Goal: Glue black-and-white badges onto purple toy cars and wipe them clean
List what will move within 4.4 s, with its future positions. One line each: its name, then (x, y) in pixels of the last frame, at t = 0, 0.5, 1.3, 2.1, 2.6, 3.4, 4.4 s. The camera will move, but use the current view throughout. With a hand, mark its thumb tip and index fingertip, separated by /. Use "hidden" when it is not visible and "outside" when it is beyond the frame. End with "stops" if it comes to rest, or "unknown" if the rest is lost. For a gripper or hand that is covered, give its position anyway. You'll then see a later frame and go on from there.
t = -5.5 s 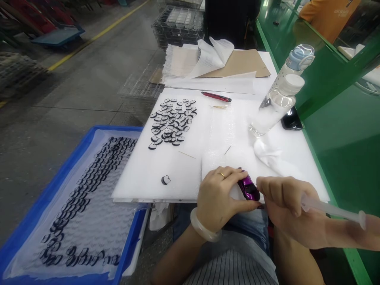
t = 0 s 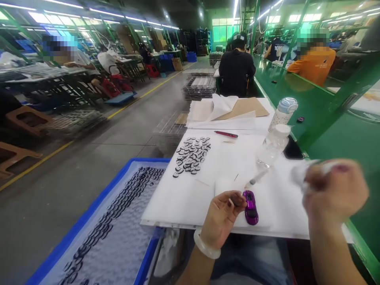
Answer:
purple toy car: (251, 207) (251, 207) (251, 207) (249, 205) (252, 205) (252, 203) (254, 200)
white wiping cloth: (309, 174) (252, 204) (270, 211) (270, 210) (278, 202) (293, 194) (293, 194)
black-and-white badge: (233, 203) (244, 202) (255, 210) (251, 210) hidden hidden hidden
left hand: (236, 201)/(238, 193) (237, 201)/(241, 196) (254, 213)/(255, 205) (250, 215)/(252, 199) (254, 215)/(251, 199) (248, 202)/(251, 200) (244, 204)/(254, 197)
right hand: (324, 159)/(321, 167) (254, 204)/(246, 203) (261, 206)/(260, 207) (264, 208)/(263, 207) (278, 201)/(276, 200) (279, 201)/(274, 197) (261, 216)/(266, 189)

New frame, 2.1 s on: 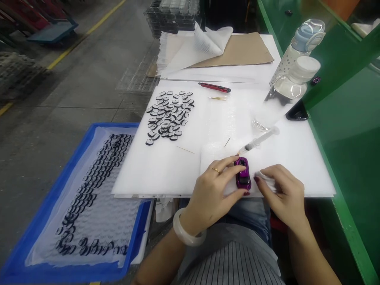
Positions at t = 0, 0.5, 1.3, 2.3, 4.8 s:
purple toy car: (242, 173) (245, 174) (247, 173) (252, 172) hidden
white wiping cloth: (265, 179) (276, 170) (293, 161) stops
left hand: (242, 184)/(246, 168) (247, 184)/(245, 168) (241, 171)/(245, 169) (236, 173)/(249, 165) (248, 182)/(253, 174)
right hand: (259, 177)/(259, 176) (277, 170)/(276, 169) (278, 170)/(273, 166) (255, 184)/(266, 158) (342, 161)/(348, 153)

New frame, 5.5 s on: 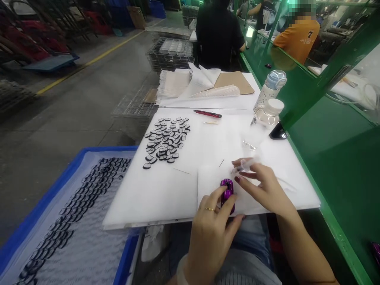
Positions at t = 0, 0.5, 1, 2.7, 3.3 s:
purple toy car: (227, 195) (232, 196) (234, 195) stops
clear glue syringe: (246, 165) (272, 200) (303, 204) hidden (279, 222)
left hand: (233, 207)/(236, 194) (235, 208)/(237, 186) (239, 206)/(236, 184) (242, 207)/(236, 184) (246, 208)/(235, 184)
right hand: (239, 175)/(236, 167) (305, 233)/(267, 214) (337, 208)/(294, 222) unknown

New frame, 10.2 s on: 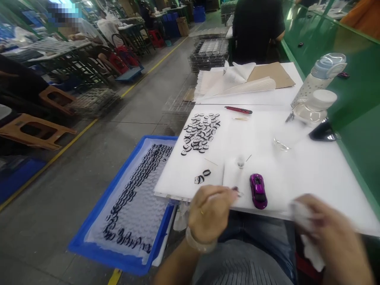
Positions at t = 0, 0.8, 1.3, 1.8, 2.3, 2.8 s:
white wiping cloth: (305, 224) (293, 214) (257, 212) (266, 219) (297, 200) (275, 197)
black-and-white badge: (235, 192) (249, 210) (248, 211) (257, 210) (252, 207) (261, 197)
left hand: (229, 194)/(235, 193) (244, 211)/(256, 205) (252, 212)/(252, 203) (249, 213)/(253, 204) (257, 213)/(253, 200) (264, 201)/(265, 190)
right hand: (312, 212)/(294, 213) (276, 209)/(284, 212) (267, 218)/(256, 216) (274, 222)/(263, 221) (297, 207)/(290, 202) (272, 198)/(268, 196)

